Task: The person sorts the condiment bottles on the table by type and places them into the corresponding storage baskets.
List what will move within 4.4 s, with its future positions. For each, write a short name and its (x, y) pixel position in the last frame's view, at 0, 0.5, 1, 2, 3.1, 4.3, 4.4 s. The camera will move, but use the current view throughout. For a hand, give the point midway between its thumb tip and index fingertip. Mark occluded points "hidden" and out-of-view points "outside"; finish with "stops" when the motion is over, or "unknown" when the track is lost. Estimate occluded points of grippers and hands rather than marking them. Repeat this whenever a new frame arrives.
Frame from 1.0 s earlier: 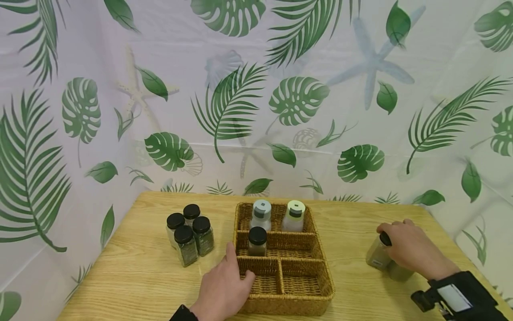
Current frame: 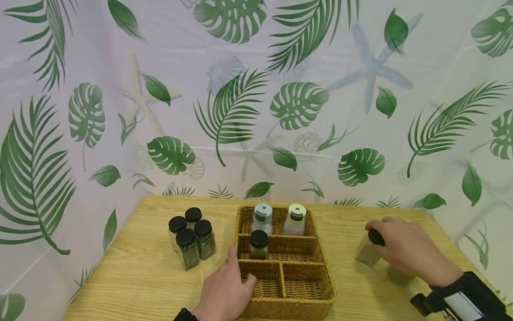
black-lidded jar of brown spice: (370, 249) (355, 240) (338, 236) (295, 242) (286, 248) stops
right hand: (368, 231) (355, 224) (338, 221) (297, 226) (289, 236) (306, 232) (313, 232)

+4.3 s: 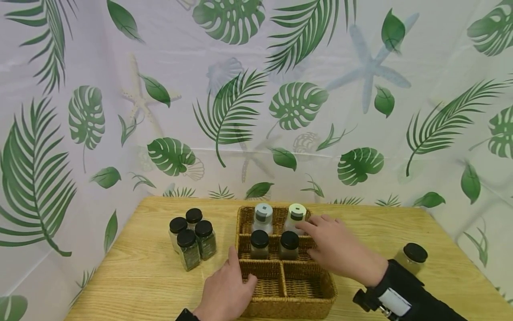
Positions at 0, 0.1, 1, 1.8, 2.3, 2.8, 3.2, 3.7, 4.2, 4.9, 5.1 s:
black-lidded jar of olive-tan powder: (410, 260) (410, 260) (410, 260) (410, 260) (413, 265) (409, 264) (406, 264) (392, 253) (373, 248) (344, 237) (336, 236)
right hand: (306, 232) (313, 232) (377, 232) (394, 241) (398, 247) (400, 246) (398, 246) (384, 238) (366, 233) (340, 222) (333, 220)

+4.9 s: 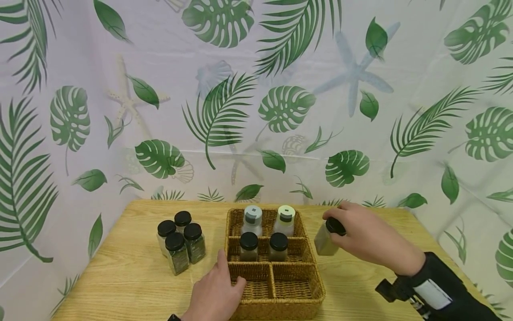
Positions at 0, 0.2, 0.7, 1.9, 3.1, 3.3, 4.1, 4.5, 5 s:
black-lidded jar of olive-tan powder: (329, 236) (321, 235) (306, 235) (299, 246) stops
right hand: (328, 222) (320, 221) (307, 222) (297, 235) (296, 228) (302, 224) (304, 219) (301, 222) (300, 223)

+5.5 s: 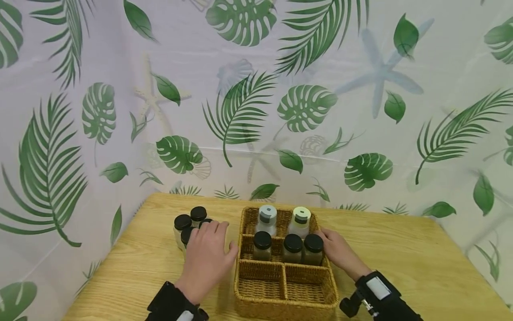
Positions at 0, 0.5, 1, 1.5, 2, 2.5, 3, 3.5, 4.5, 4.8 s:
black-lidded jar of green herbs: (207, 225) (207, 225) (216, 236) (218, 234) (225, 229) (255, 232) (302, 245) (327, 262) (330, 285) (329, 283)
left hand: (241, 227) (224, 221) (224, 222) (226, 218) (232, 212) (261, 214) (304, 229) (327, 247) (334, 269) (335, 270)

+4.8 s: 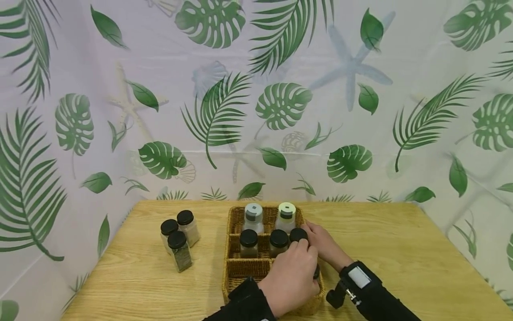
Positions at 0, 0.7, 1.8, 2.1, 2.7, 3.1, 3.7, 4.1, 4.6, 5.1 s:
black-lidded jar of green herbs: (180, 251) (180, 251) (180, 251) (180, 251) (180, 251) (182, 252) (182, 252) (187, 245) (202, 239) (234, 239)
left hand: (318, 261) (310, 253) (212, 225) (201, 227) (198, 232) (199, 233) (199, 233) (203, 227) (218, 221) (249, 221)

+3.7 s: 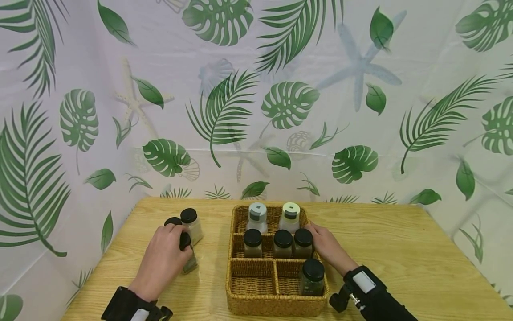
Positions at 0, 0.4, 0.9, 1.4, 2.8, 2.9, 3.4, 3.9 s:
black-lidded jar of green herbs: (188, 251) (193, 245) (209, 239) (242, 241) (295, 269) (295, 271) stops
left hand: (202, 232) (207, 226) (222, 220) (254, 221) (303, 251) (302, 254) stops

